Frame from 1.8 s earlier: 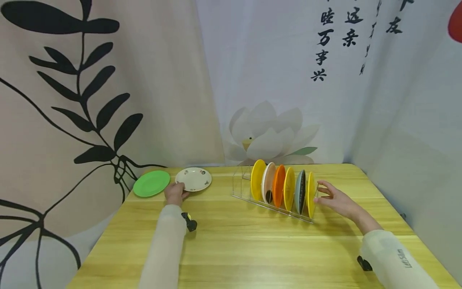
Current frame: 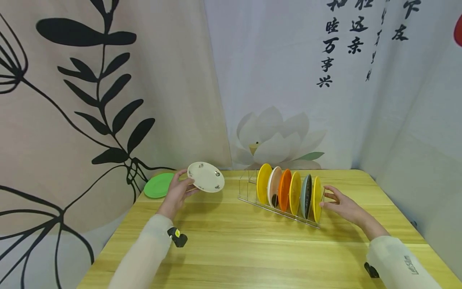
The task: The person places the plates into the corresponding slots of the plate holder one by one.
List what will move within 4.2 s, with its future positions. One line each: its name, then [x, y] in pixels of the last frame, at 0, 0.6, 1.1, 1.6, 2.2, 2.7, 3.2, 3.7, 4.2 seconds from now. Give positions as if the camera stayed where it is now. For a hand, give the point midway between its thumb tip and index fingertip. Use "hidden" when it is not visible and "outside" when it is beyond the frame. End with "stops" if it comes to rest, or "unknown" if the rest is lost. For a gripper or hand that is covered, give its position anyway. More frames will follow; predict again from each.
white patterned plate: [206, 177] [212, 169] [223, 163] [231, 161] [240, 163] [247, 168] [252, 174] [255, 180] [255, 180]
left hand: [187, 175] [193, 166] [204, 160] [213, 157] [223, 158] [233, 161] [241, 166] [237, 169] [222, 168]

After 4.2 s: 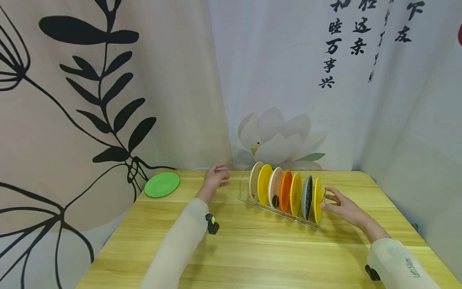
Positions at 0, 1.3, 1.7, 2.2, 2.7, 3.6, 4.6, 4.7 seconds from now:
left hand: [223, 168] [158, 182] [147, 190] [147, 194] [147, 195] [150, 192] stops

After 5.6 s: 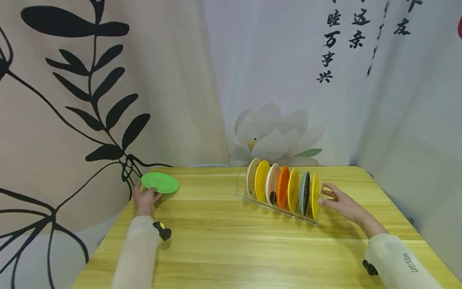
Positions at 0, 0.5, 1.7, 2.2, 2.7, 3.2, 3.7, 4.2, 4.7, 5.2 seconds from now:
green plate: [160, 183] [167, 177] [193, 170] [203, 166] [217, 164] [229, 164] [235, 167] [238, 170] [241, 178] [241, 178]
left hand: [145, 185] [150, 177] [177, 168] [187, 161] [200, 158] [214, 157] [222, 159] [226, 163] [228, 166] [230, 173]

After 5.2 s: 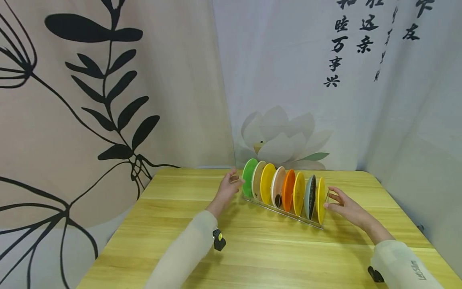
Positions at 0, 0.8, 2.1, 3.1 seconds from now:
wire plate rack: [284, 201] [283, 202] [270, 207] [262, 206]
left hand: [236, 175] [245, 183] [247, 201] [236, 205]
right hand: [322, 195] [321, 199] [287, 223] [272, 227]

